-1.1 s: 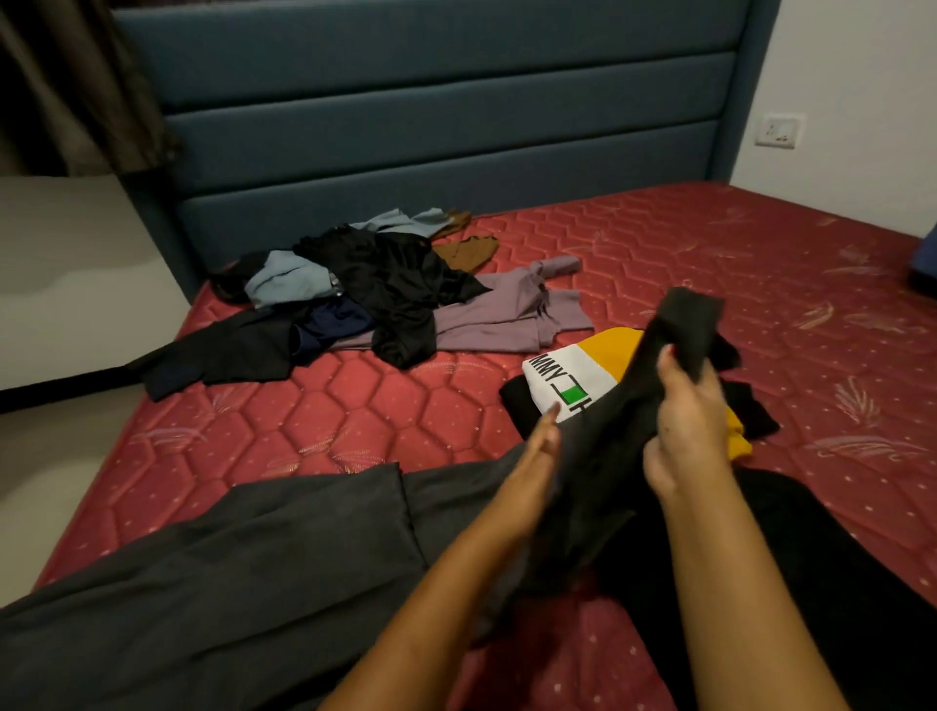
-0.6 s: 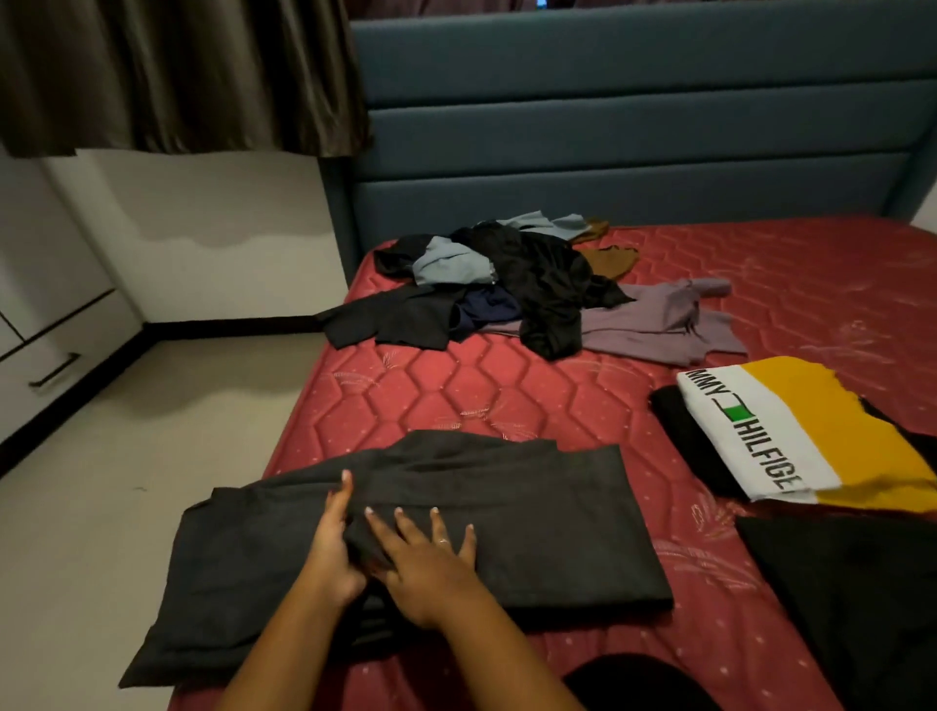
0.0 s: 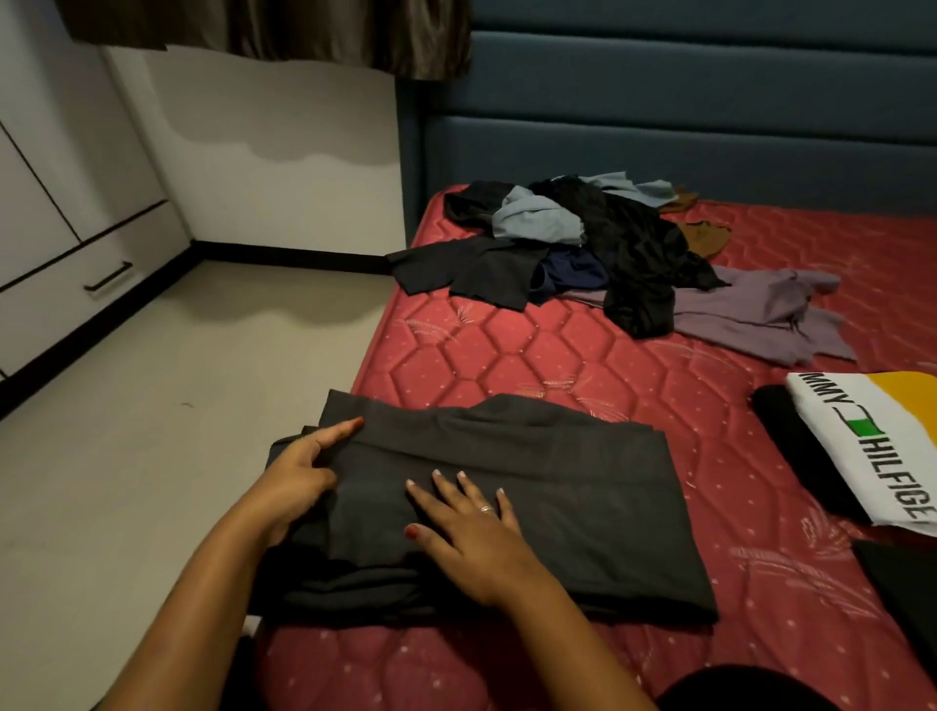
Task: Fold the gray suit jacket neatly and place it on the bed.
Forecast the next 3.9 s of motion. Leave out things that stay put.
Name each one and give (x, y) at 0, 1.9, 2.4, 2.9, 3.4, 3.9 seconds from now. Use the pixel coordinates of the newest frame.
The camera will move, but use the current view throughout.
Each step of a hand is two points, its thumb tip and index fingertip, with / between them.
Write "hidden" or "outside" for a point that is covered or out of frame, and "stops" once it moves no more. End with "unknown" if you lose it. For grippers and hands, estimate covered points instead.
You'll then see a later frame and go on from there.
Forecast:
gray trousers: (490, 498) (507, 506) (517, 506) (517, 507) (525, 506) (511, 505)
left hand: (325, 487)/(364, 421) (640, 501)/(627, 440) (657, 550)/(634, 482) (663, 544)/(635, 476) (685, 527)/(666, 485) (698, 551)/(662, 493)

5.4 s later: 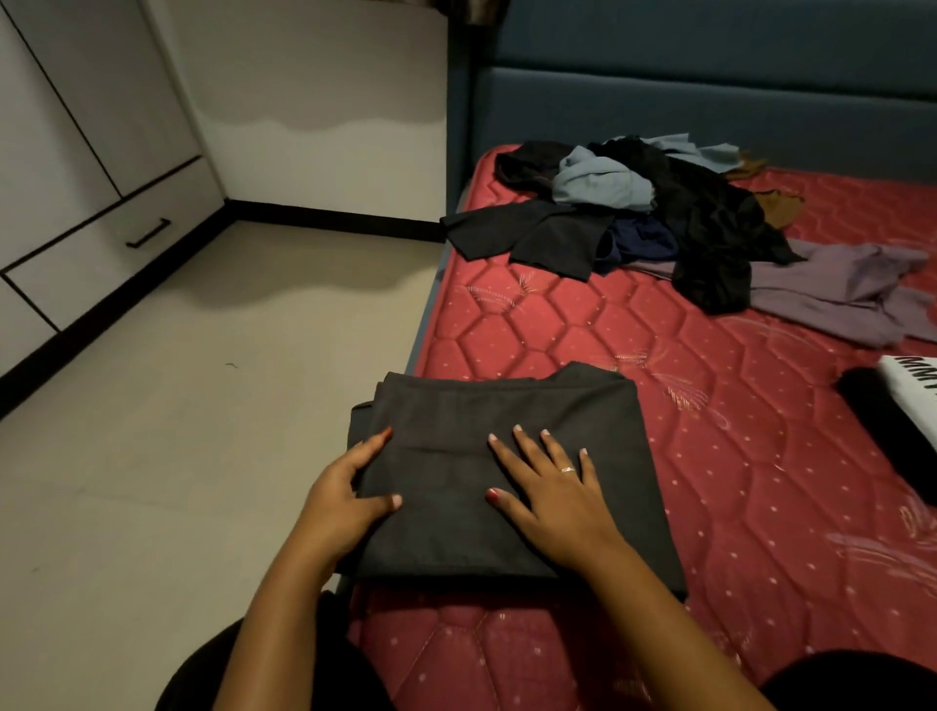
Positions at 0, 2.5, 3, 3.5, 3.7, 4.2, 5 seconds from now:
gray trousers: (490, 469) (687, 503) (744, 484) (782, 471) (759, 473) (852, 474) hidden
right hand: (489, 491)/(493, 432) (661, 595)/(622, 578) unknown

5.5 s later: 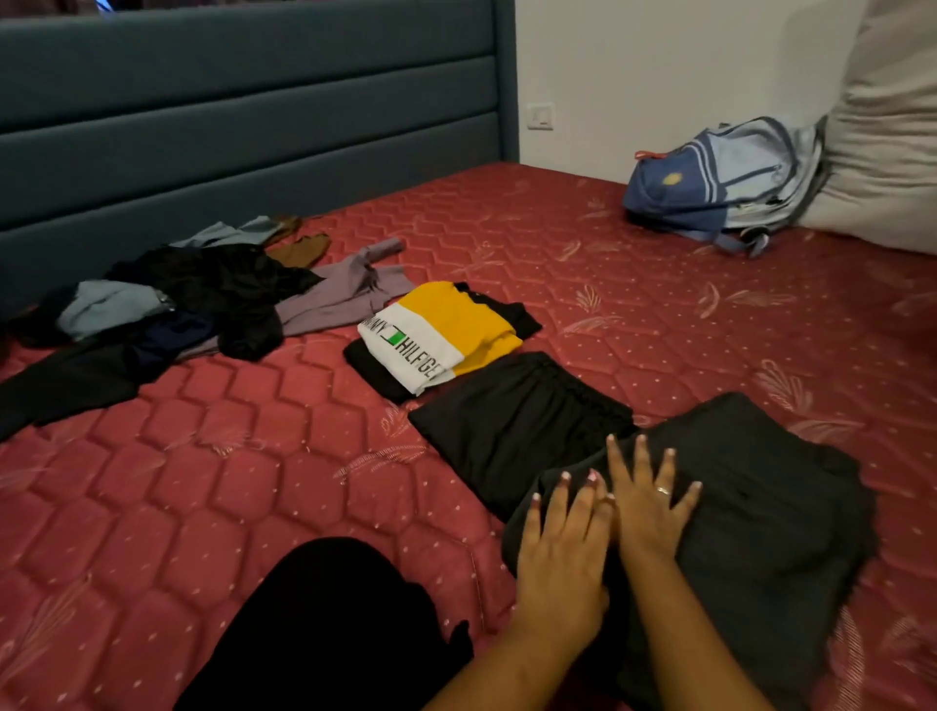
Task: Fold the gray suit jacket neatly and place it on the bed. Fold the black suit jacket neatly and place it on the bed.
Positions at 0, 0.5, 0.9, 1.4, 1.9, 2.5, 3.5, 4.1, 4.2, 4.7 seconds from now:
gray trousers: (717, 542) (697, 533) (697, 533) (697, 533) hidden hidden hidden hidden hidden hidden
black trousers: (66, 381) (66, 381) (66, 381) (66, 381) (66, 381) (66, 381) hidden (22, 610) (71, 594) (87, 619)
left hand: (622, 640)/(594, 532) (600, 596)/(572, 492) (475, 478)/(456, 391) (173, 519)/(115, 442) (34, 550)/(5, 528) (27, 509)/(27, 498) unknown
right hand: (597, 475)/(622, 433) (588, 478)/(610, 443) (467, 400)/(483, 365) (228, 478)/(237, 409) (133, 480)/(124, 435) (116, 428)/(106, 393) (112, 669)/(99, 675) outside/(23, 495) (35, 558)/(23, 535) outside/(131, 671)

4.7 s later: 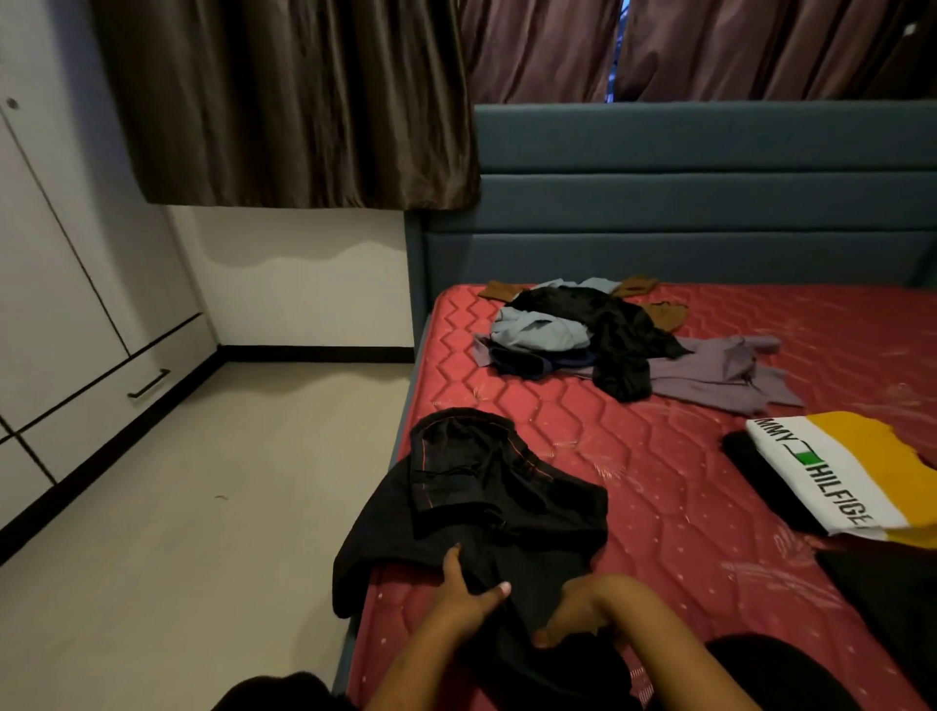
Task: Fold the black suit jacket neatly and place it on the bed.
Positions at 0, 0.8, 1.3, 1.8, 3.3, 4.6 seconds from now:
black trousers: (490, 542) (489, 637) (491, 658) (514, 642) (499, 653) (508, 640)
left hand: (508, 590)/(457, 547) outside/(479, 637) (495, 624)/(468, 562) (519, 605)/(524, 529) (510, 605)/(497, 580) (519, 577)/(479, 502)
right hand: (546, 642)/(570, 627) (563, 673)/(518, 600) (563, 625)/(548, 609) (571, 563)/(539, 565) (505, 586)/(510, 585) (541, 552)/(542, 549)

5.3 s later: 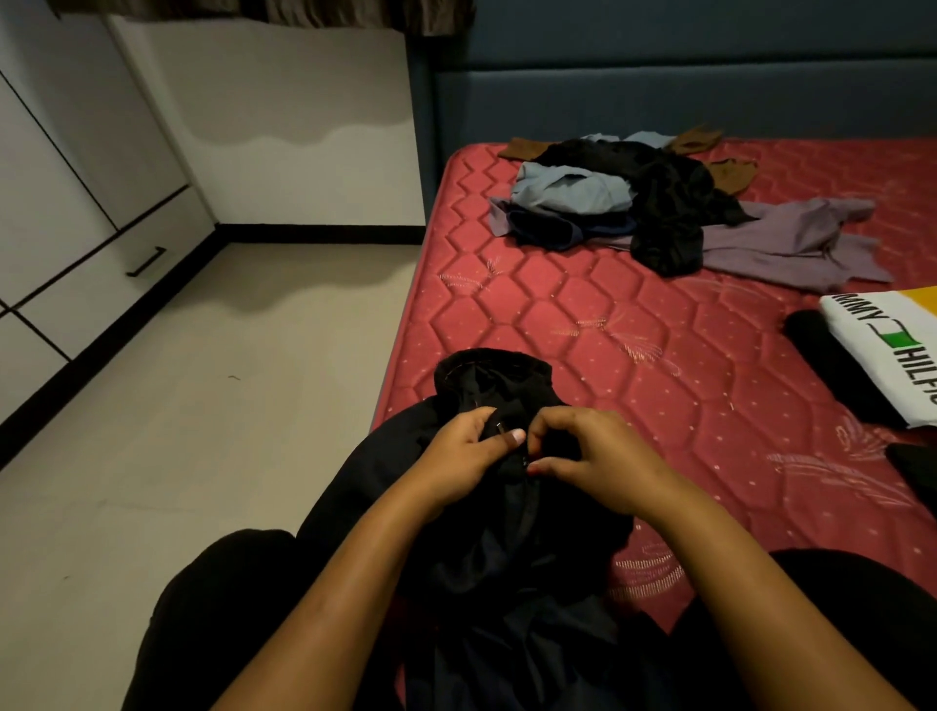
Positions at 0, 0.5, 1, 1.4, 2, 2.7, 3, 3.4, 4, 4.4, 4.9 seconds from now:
black trousers: (505, 528) (498, 522) (503, 537) (504, 529) (526, 533) (522, 535) (523, 540) (512, 529) stops
left hand: (529, 434)/(525, 433) (518, 426)/(506, 425) (503, 422)/(496, 408) (493, 413)/(479, 395) (541, 450)/(534, 451) (547, 444)/(542, 455) (543, 455)/(555, 470) (510, 414)/(498, 382) (522, 432)/(481, 435) (522, 436)/(520, 411) (518, 435)/(517, 411)
right hand: (529, 468)/(536, 457) (535, 442)/(517, 391) (527, 467)/(519, 430) (539, 449)/(535, 434) (553, 437)/(553, 410) (553, 413)/(553, 410) (551, 419)/(556, 419) (577, 461)/(535, 443) (551, 443)/(537, 436) (538, 446)/(533, 439) (550, 444)/(540, 436)

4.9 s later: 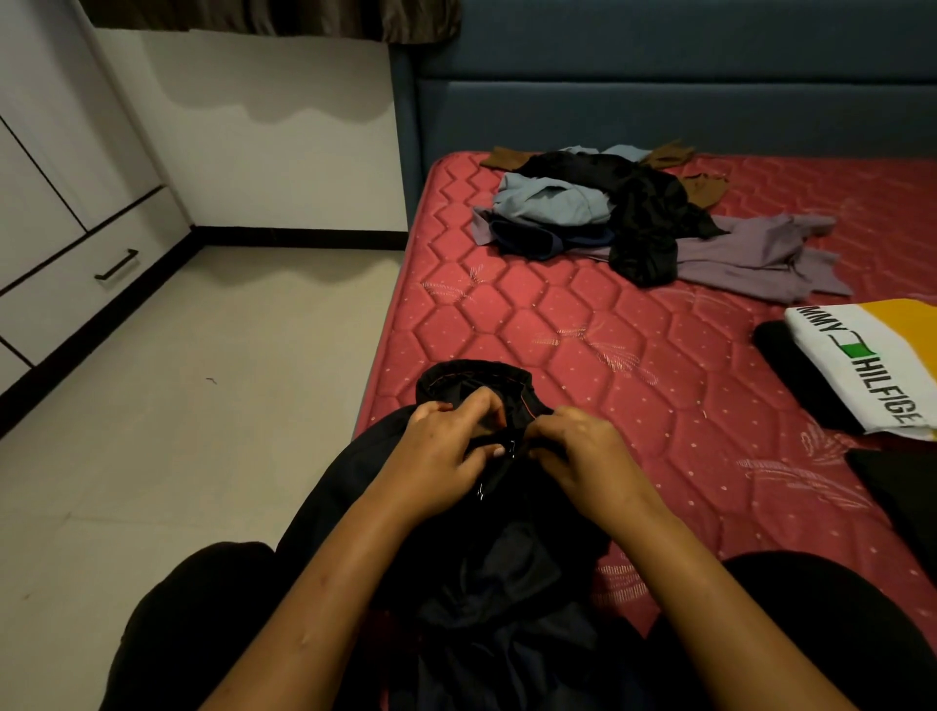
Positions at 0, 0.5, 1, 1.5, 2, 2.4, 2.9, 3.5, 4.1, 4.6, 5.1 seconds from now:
black trousers: (490, 542) (493, 543) (490, 546) (485, 542) (486, 542) (490, 540) (488, 541) (487, 542) (492, 556) (483, 549) (485, 518)
left hand: (501, 446)/(500, 422) (495, 451)/(515, 418) (500, 448)/(503, 417) (488, 451)/(484, 427) (490, 448)/(497, 430) (488, 425)/(499, 403) (490, 416)/(497, 396) (488, 414)/(492, 391) (514, 479)/(494, 447) (467, 431)/(450, 392) (343, 398)/(355, 333)
right hand: (532, 453)/(522, 446) (524, 454)/(520, 447) (520, 461)/(526, 445) (537, 444)/(523, 418) (514, 443)/(504, 434) (500, 447)/(498, 425) (501, 450)/(499, 436) (498, 450)/(506, 442) (511, 471)/(524, 458) (532, 501)/(535, 460) (637, 448)/(642, 427)

